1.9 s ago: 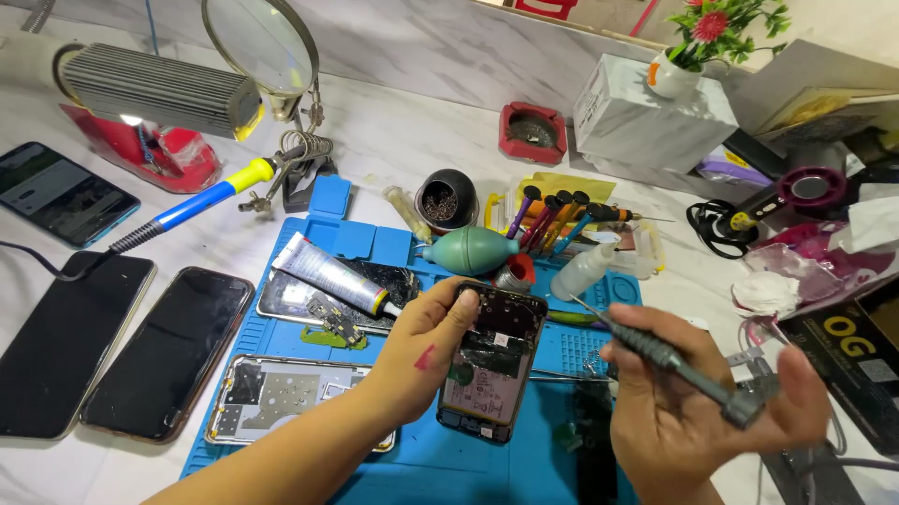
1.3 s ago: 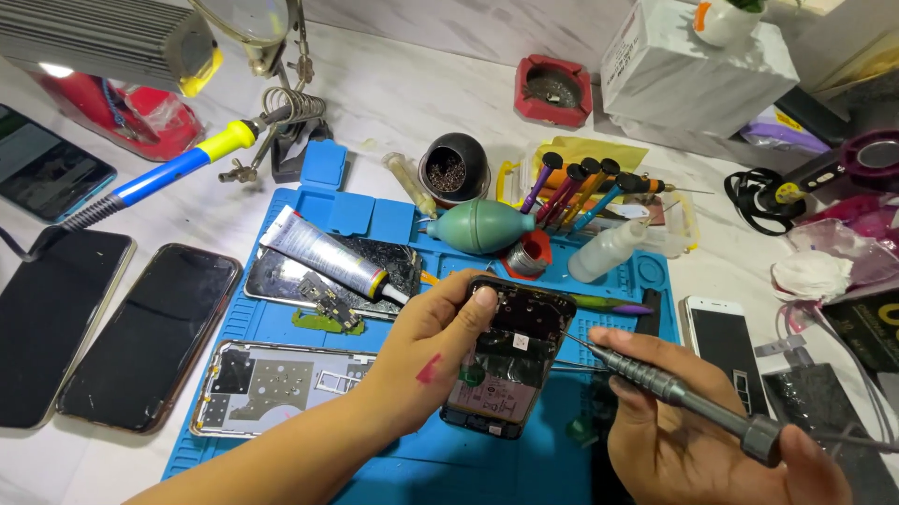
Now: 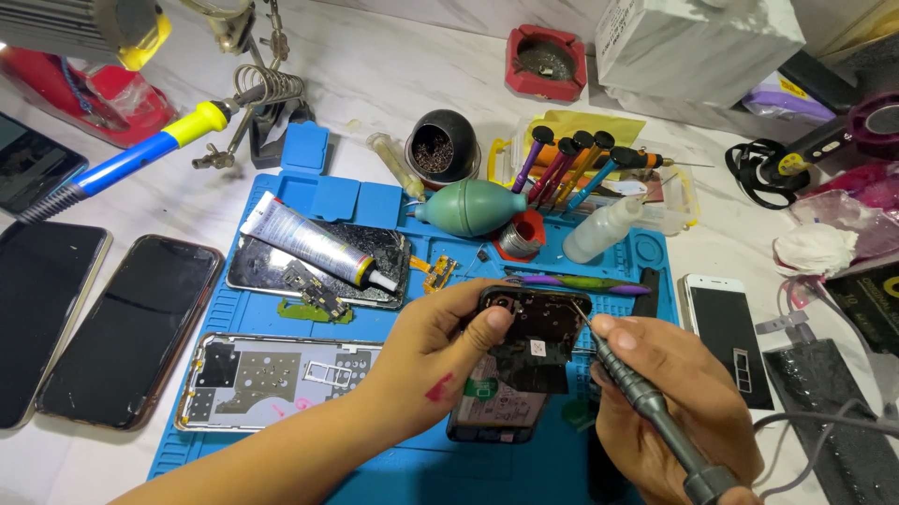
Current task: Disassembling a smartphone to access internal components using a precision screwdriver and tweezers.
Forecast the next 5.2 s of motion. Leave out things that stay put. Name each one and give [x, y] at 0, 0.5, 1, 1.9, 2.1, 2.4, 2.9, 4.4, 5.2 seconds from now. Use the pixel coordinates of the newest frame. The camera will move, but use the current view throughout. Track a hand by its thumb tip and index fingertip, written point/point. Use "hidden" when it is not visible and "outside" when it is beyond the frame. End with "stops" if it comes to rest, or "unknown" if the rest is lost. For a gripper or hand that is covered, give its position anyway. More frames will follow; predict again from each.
opened smartphone with exposed battery: [517, 368] [526, 399] [529, 409] [540, 426] [539, 424] [536, 420] stops
dark gray precision screwdriver: [652, 407] [674, 406] [689, 368] [708, 367] [684, 374] [694, 352] [689, 369] [673, 344] [677, 332]
black motherboard cover with silver underside: [535, 334] [544, 348] [547, 348] [559, 366] [557, 363] [552, 356] stops
left hand: [507, 309]/[532, 303] [516, 320]/[504, 354] [517, 318]/[542, 328] [538, 336]/[562, 344] [533, 332]/[554, 342] [527, 327]/[556, 325] [529, 328]/[554, 336] stops
right hand: [607, 375]/[629, 335] [626, 379]/[629, 351] [661, 357]/[785, 410] [650, 356]/[799, 383] [631, 355]/[769, 407] [651, 355]/[780, 370] [632, 376]/[774, 389] [634, 348]/[762, 343] [640, 341]/[769, 327]

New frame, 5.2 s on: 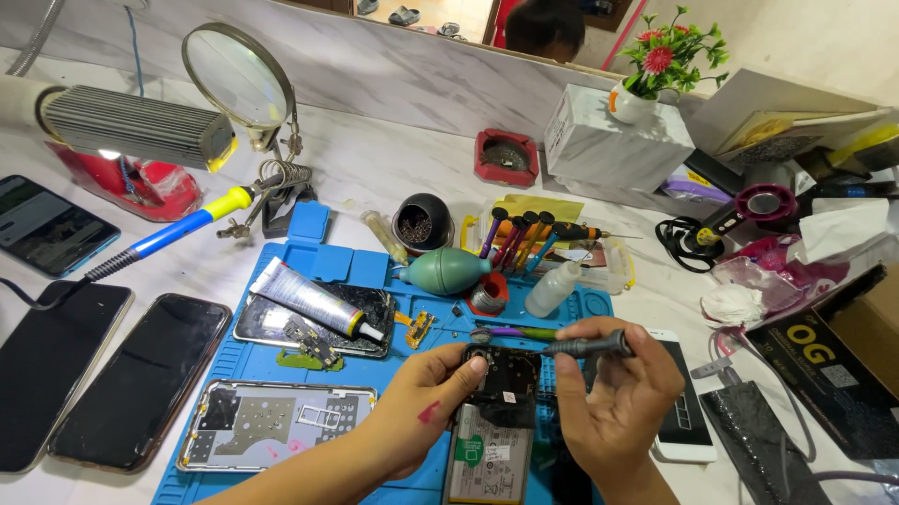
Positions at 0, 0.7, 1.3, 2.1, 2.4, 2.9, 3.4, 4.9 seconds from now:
dark gray precision screwdriver: [583, 346] [602, 358] [584, 353] [589, 347] [599, 356] [583, 353] [581, 361] [600, 356]
right hand: [564, 359]/[631, 335] [576, 363]/[658, 352] [551, 360]/[638, 347] [558, 365]/[636, 335] [571, 360]/[653, 350] [564, 361]/[634, 347] [548, 374]/[620, 361] [571, 362]/[651, 350]

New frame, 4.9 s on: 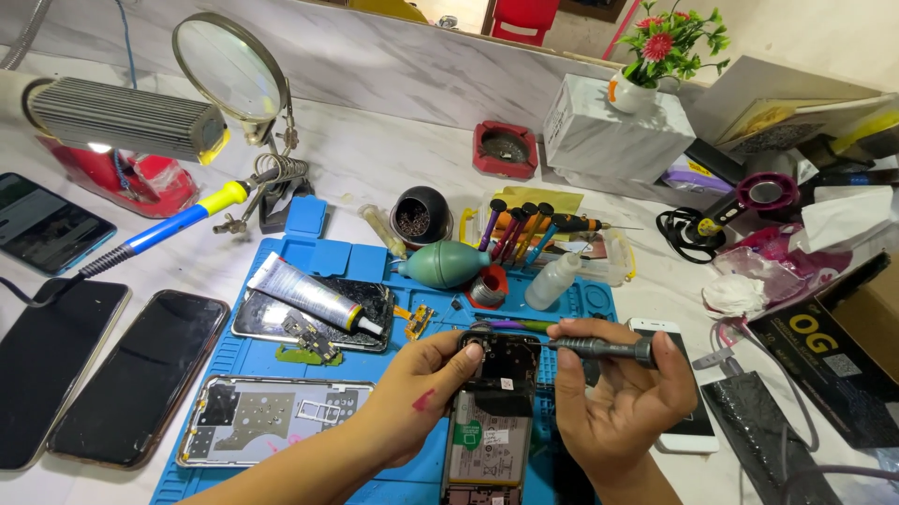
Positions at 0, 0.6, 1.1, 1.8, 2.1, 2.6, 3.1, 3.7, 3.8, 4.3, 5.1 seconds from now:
opened smartphone with exposed battery: [493, 418] [494, 420] [494, 416] [494, 418] [494, 421] [493, 418] [492, 416] [491, 415] [491, 417] [463, 388] [462, 386]
dark gray precision screwdriver: [598, 348] [598, 351] [577, 352] [578, 348] [566, 360] [584, 337] [584, 336] [602, 347] [607, 347] [558, 336] hidden
curved metal tweezers: hidden hidden hidden hidden hidden hidden hidden hidden hidden [529, 386] [542, 365]
black motherboard cover with silver underside: [501, 366] [503, 368] [502, 365] [503, 368] [504, 372] [501, 368] [502, 367] [502, 367] [503, 369] [478, 354] [477, 352]
left hand: [480, 345]/[499, 359] [482, 347]/[505, 355] [482, 346]/[501, 356] [483, 349]/[502, 358] [486, 353]/[507, 361] [483, 349]/[504, 354] [483, 347]/[505, 354] [483, 348]/[507, 352] [484, 348]/[506, 357] [457, 322]/[483, 316] [482, 351]/[481, 324]
right hand: [570, 355]/[650, 341] [567, 355]/[648, 347] [552, 357]/[614, 348] [565, 358]/[616, 336] [539, 364]/[601, 359] [566, 349]/[622, 317] [555, 344]/[622, 319] [566, 349]/[644, 334] [573, 348]/[650, 334] [567, 363]/[537, 351] [544, 372]/[542, 366]

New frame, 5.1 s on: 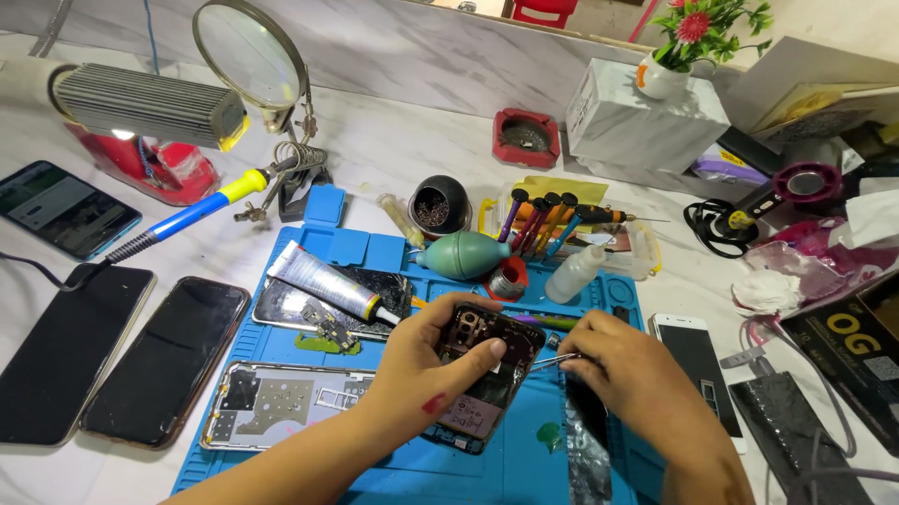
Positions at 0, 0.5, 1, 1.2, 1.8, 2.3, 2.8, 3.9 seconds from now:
curved metal tweezers: [562, 359] [582, 357] [663, 377] [632, 420] [630, 417] [648, 402] [654, 400] [651, 338]
black motherboard cover with silver underside: [496, 345] [486, 364] [493, 377] [492, 368] [487, 365] [494, 368] [500, 377] [532, 433]
left hand: [502, 344]/[500, 316] [515, 376]/[482, 352] [526, 393]/[490, 367] [521, 379]/[489, 356] [520, 374]/[485, 350] [523, 378]/[489, 353] [530, 393]/[499, 360] [479, 339]/[513, 342]
right hand: [564, 367]/[561, 360] [572, 360]/[575, 376] [620, 372]/[629, 343] [618, 414]/[613, 397] [581, 416]/[586, 385] [593, 392]/[598, 379] [606, 395]/[599, 383] [629, 350]/[629, 344]

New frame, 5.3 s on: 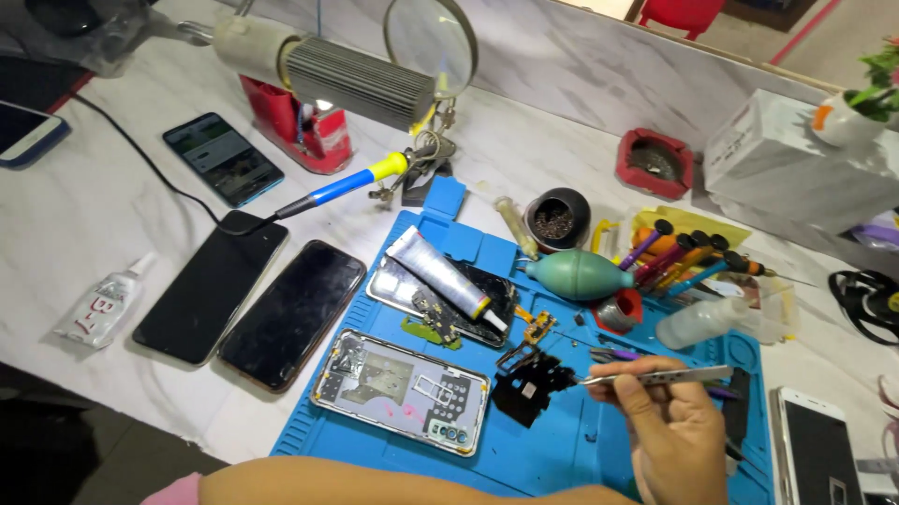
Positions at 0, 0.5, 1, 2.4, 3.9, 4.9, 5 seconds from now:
opened smartphone with exposed battery: hidden hidden hidden [585, 427] [614, 415] [599, 429] [599, 426]
curved metal tweezers: [656, 376] [527, 410] [649, 385] [691, 433] [714, 375] [799, 388] [808, 389]
black motherboard cover with silver underside: [532, 386] [435, 386] [437, 393] stops
right hand: [624, 378]/[620, 373] [497, 421]/[491, 403] [636, 384]/[617, 381] [703, 396]/[686, 394] [704, 378]/[682, 369] [805, 382]/[764, 385] [817, 383]/[776, 382]

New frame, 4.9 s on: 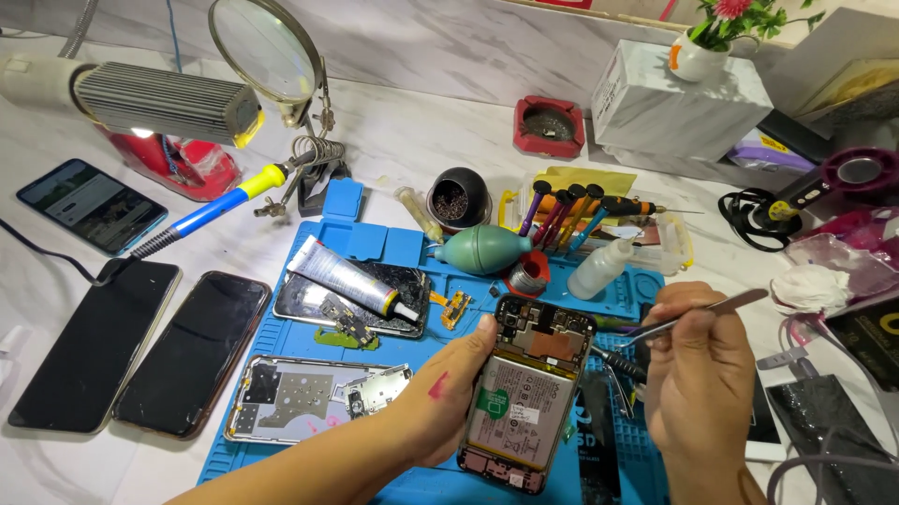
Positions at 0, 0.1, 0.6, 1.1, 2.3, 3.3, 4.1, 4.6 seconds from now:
opened smartphone with exposed battery: [527, 394] [526, 392] [516, 380] [515, 380] [524, 395] [547, 425] [530, 409] [513, 379]
curved metal tweezers: [694, 314] [702, 314] [674, 368] [650, 403] hidden [707, 410] [707, 411] [716, 412]
left hand: [488, 314]/[539, 339] [485, 312]/[537, 340] [473, 309]/[533, 329] [472, 307]/[535, 324] [487, 315]/[547, 347] [514, 348]/[562, 399] [495, 329]/[553, 359] [475, 308]/[524, 325]
right hand: [698, 307]/[665, 319] [707, 307]/[675, 313] [627, 356]/[661, 349] [602, 387]/[636, 383] [613, 386]/[584, 326] [697, 383]/[643, 347] [699, 382]/[639, 352] [730, 404]/[665, 345]

